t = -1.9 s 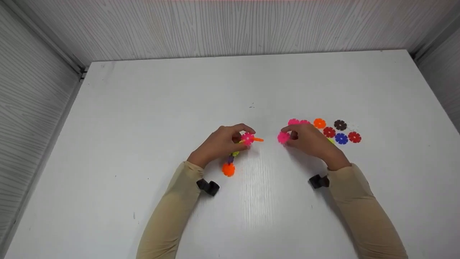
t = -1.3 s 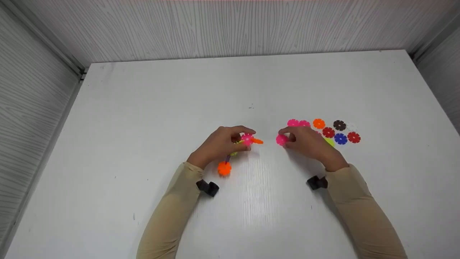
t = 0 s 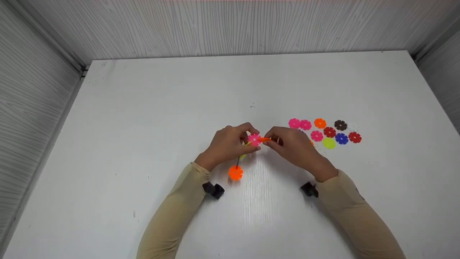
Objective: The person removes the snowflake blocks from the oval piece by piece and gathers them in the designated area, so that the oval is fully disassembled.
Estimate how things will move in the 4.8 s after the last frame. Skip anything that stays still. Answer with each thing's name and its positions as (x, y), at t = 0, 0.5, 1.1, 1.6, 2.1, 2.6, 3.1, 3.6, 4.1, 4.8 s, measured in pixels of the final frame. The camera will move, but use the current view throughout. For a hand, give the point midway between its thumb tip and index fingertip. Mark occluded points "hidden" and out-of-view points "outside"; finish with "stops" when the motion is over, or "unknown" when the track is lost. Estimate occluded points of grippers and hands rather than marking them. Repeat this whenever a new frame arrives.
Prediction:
orange snowflake block: (264, 140) (266, 138) (308, 111) (311, 112) (302, 129) (295, 144) (295, 148) stops
pink snowflake block: (254, 140) (255, 139) (231, 126) (236, 128) (238, 132) (241, 136) (243, 139) (246, 140) (252, 142) (260, 143)
neon yellow snowflake block: (249, 143) (249, 142) (225, 131) (229, 132) (232, 135) (235, 139) (236, 141) (239, 141) (244, 142) (250, 143)
neon yellow snowflake block: (243, 156) (242, 156) (220, 146) (223, 146) (225, 148) (229, 141) (229, 142) (231, 142) (235, 142) (241, 143)
purple snowflake block: (238, 162) (237, 162) (217, 153) (219, 152) (220, 154) (224, 157) (223, 157) hidden hidden hidden
orange snowflake block: (235, 173) (235, 173) (219, 165) (218, 163) (219, 164) (223, 167) (221, 167) (220, 165) (223, 164) (228, 163)
left hand: (255, 139) (255, 138) (235, 126) (237, 128) (240, 132) (240, 134) (238, 137) (242, 137) (244, 139) (248, 142)
right hand: (262, 139) (264, 139) (300, 115) (308, 112) (300, 125) (294, 140) (295, 142) (293, 142) (288, 132) (266, 139)

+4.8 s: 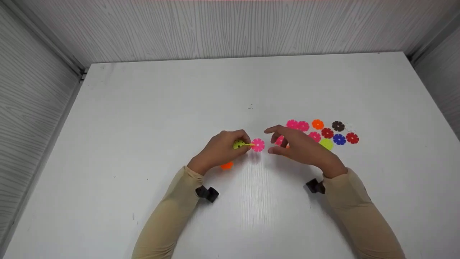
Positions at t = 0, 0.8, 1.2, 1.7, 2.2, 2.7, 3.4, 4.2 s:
pink snowflake block: (258, 145) (262, 147) (263, 149) (264, 147) (293, 132) (320, 117) (315, 109) (308, 113)
neon yellow snowflake block: (249, 145) (253, 147) (254, 148) (254, 145) (247, 140) (240, 134) (247, 138) (249, 138)
neon yellow snowflake block: (239, 145) (242, 145) (243, 146) (244, 145) (237, 139) (230, 134) (238, 139) (240, 138)
orange snowflake block: (227, 165) (229, 166) (230, 167) (232, 166) (225, 160) (218, 154) (224, 157) (226, 156)
right hand: (265, 140) (257, 146) stops

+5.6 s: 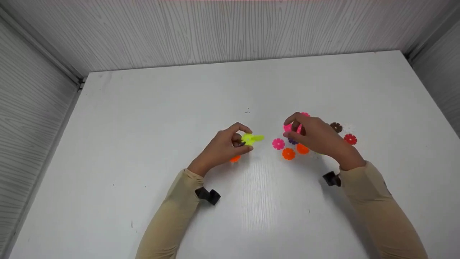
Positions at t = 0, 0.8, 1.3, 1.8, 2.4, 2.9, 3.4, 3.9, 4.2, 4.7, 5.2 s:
neon yellow snowflake block: (258, 138) (272, 141) (274, 138) (318, 108) (301, 119) (284, 127) (278, 129) (276, 129) (277, 130) (279, 128) (285, 128)
neon yellow snowflake block: (248, 140) (262, 141) (264, 139) (241, 128) (247, 138) (246, 138) (247, 139) (247, 141) (248, 146) (251, 142) (263, 143)
purple snowflake block: hidden hidden hidden (228, 133) (234, 140) (234, 141) (235, 141) (235, 144) hidden hidden hidden
orange snowflake block: (235, 158) (250, 162) (250, 158) hidden hidden hidden hidden hidden (230, 160) stops
left hand: (249, 138) (263, 141) (263, 139) (246, 128) (246, 137) (247, 137) (247, 138) (247, 141) (248, 145) (252, 141) (264, 142)
right hand: (283, 128) (273, 141) (276, 138) (315, 111) (299, 116) (282, 122) (278, 124) (276, 125) (276, 125) (278, 123) (285, 124)

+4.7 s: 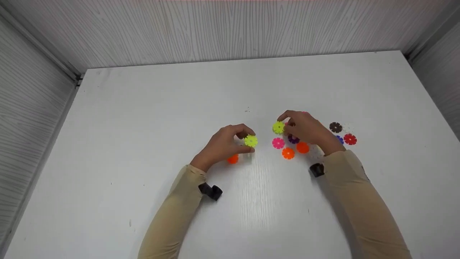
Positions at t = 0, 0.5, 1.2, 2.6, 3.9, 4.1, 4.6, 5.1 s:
neon yellow snowflake block: (279, 127) (286, 127) (303, 146) (302, 162) stops
neon yellow snowflake block: (251, 141) (263, 142) (280, 156) (281, 165) stops
orange snowflake block: (233, 158) (233, 158) (233, 158) (233, 158) hidden hidden (229, 150) (230, 149)
left hand: (252, 140) (264, 141) (279, 156) (279, 160) (237, 133) (231, 137) (226, 145) (225, 145)
right hand: (278, 122) (285, 123) (303, 142) (304, 154) (262, 131) (256, 133) (245, 138) (243, 140)

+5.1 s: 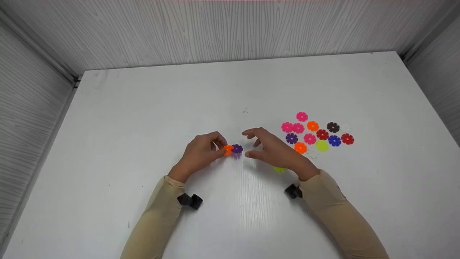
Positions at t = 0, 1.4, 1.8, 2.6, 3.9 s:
purple snowflake block: (236, 149) (252, 144) (310, 124) (327, 140) hidden
orange snowflake block: (228, 150) (234, 146) (207, 135) (253, 126) hidden
left hand: (223, 146) (226, 141) (206, 133) (247, 122) unknown
right hand: (241, 141) (250, 141) (302, 123) (319, 140) unknown

